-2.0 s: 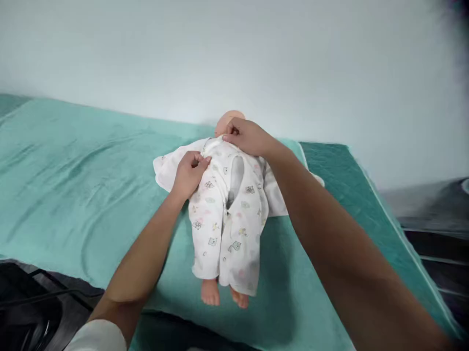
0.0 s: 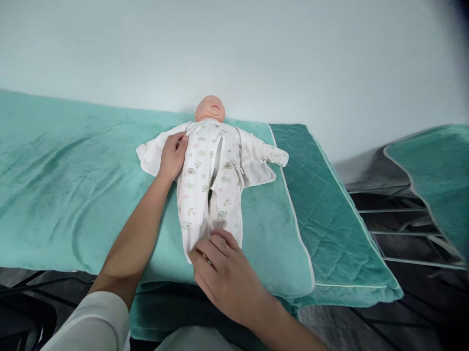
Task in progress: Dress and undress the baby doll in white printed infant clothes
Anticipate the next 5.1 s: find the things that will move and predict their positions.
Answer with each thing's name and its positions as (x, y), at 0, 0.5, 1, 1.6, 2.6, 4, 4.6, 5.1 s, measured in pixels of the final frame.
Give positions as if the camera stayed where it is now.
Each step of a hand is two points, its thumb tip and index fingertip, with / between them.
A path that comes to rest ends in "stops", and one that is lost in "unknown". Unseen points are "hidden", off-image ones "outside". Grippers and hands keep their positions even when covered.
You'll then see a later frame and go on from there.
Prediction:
white printed baby pants: (211, 187) (208, 189) (210, 188) (208, 192) (206, 185) (211, 186) (215, 187) (220, 182)
left hand: (186, 137)/(190, 137) (181, 139)/(179, 145) (185, 142)/(178, 150) (181, 142)/(179, 148) (185, 136)/(187, 139) (184, 153)/(189, 138) (184, 172)/(190, 171) (201, 178)/(202, 160)
right hand: (197, 264)/(190, 261) (215, 260)/(200, 251) (232, 258)/(220, 249) (227, 266)/(220, 267) (202, 128)/(206, 127) (223, 172)/(232, 146) (233, 185)/(227, 178) (226, 184)/(221, 173)

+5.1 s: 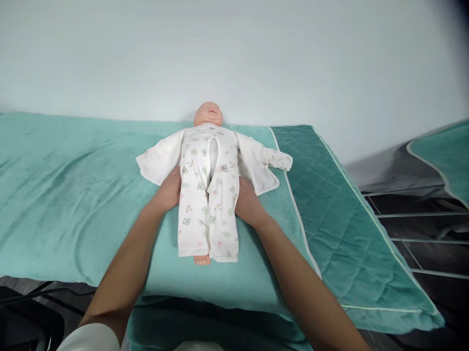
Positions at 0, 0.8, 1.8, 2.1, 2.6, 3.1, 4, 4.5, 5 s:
white printed baby shirt: (210, 150) (210, 150) (210, 150) (210, 156) (209, 157) (205, 160) (211, 170) stops
left hand: (197, 188)/(198, 170) (198, 183)/(196, 171) (184, 195)/(184, 198) (161, 178)/(160, 175) (156, 175)/(151, 180) unknown
right hand: (225, 192)/(219, 181) (221, 196)/(218, 192) (231, 199)/(234, 202) (266, 178)/(262, 171) (264, 165)/(265, 169) (237, 151)/(236, 155) (217, 130)/(219, 136) (217, 121)/(215, 125) (212, 127)/(211, 127)

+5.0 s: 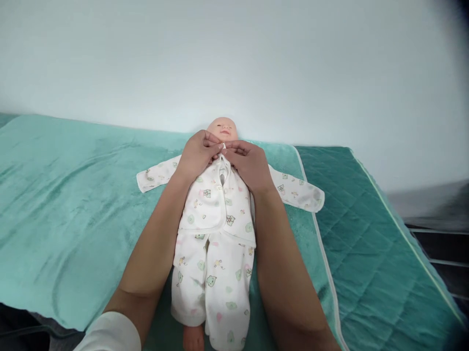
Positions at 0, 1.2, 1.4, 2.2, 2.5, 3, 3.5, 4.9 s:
left hand: (222, 145)/(218, 144) (215, 163)/(213, 167) (213, 171)/(212, 170) (217, 171)/(217, 171) (217, 170)/(218, 172) (220, 169)/(221, 177) (215, 174)/(216, 169) (216, 191)/(215, 192)
right hand: (222, 151)/(221, 149) (223, 175)/(226, 176) (223, 177)/(227, 178) (228, 171)/(228, 175) (227, 171)/(226, 172) (218, 179)/(224, 171) (223, 193)/(226, 184) (217, 198)/(220, 190)

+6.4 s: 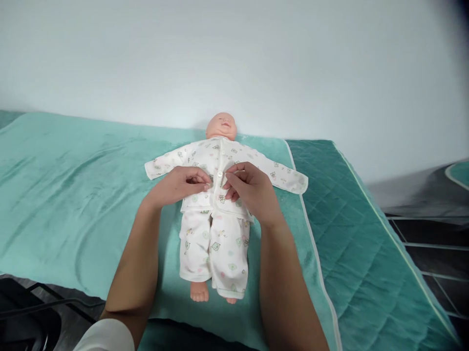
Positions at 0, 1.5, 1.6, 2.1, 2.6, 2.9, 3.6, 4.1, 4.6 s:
left hand: (210, 187)/(211, 188) (174, 168)/(178, 156) (168, 172)/(171, 155) (144, 173)/(144, 156) (146, 170)/(146, 155) (149, 173)/(140, 156) (151, 172)/(148, 157) (156, 179)/(158, 166) (184, 280)/(188, 271)
right hand: (226, 174)/(228, 175) (233, 163)/(232, 151) (240, 165)/(238, 153) (277, 189)/(290, 177) (279, 184)/(290, 172) (279, 183)/(289, 171) (284, 181)/(288, 167) (266, 194)/(261, 175) (230, 314)/(221, 306)

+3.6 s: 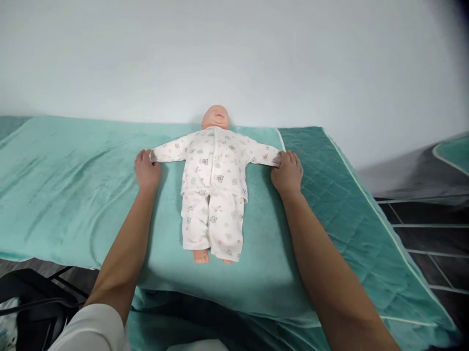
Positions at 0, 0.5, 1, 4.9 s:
left hand: (152, 163)/(149, 150) (157, 168)/(158, 156) (186, 251)/(190, 242) (195, 188)/(202, 180)
right hand: (275, 165)/(279, 152) (257, 175)/(252, 159) (226, 272)/(218, 263) unknown

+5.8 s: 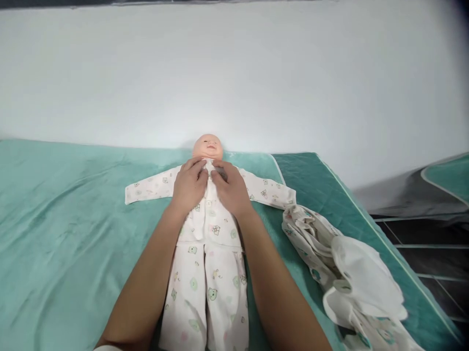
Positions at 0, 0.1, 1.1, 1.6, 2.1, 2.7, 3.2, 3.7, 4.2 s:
left hand: (204, 170)/(210, 162) (204, 170)/(210, 162) (203, 171)/(213, 162) (204, 172)/(216, 165) (203, 176)/(210, 172) (205, 183)/(213, 178) (208, 185)/(213, 181) (207, 192)/(214, 189) (210, 208)/(207, 210)
right hand: (214, 171)/(211, 165) (214, 172)/(211, 165) (214, 173)/(211, 171) (215, 174)/(215, 170) (219, 178)/(215, 171) (219, 194)/(210, 186) (216, 196)/(208, 186) (222, 194)/(220, 198) (214, 204)/(213, 208)

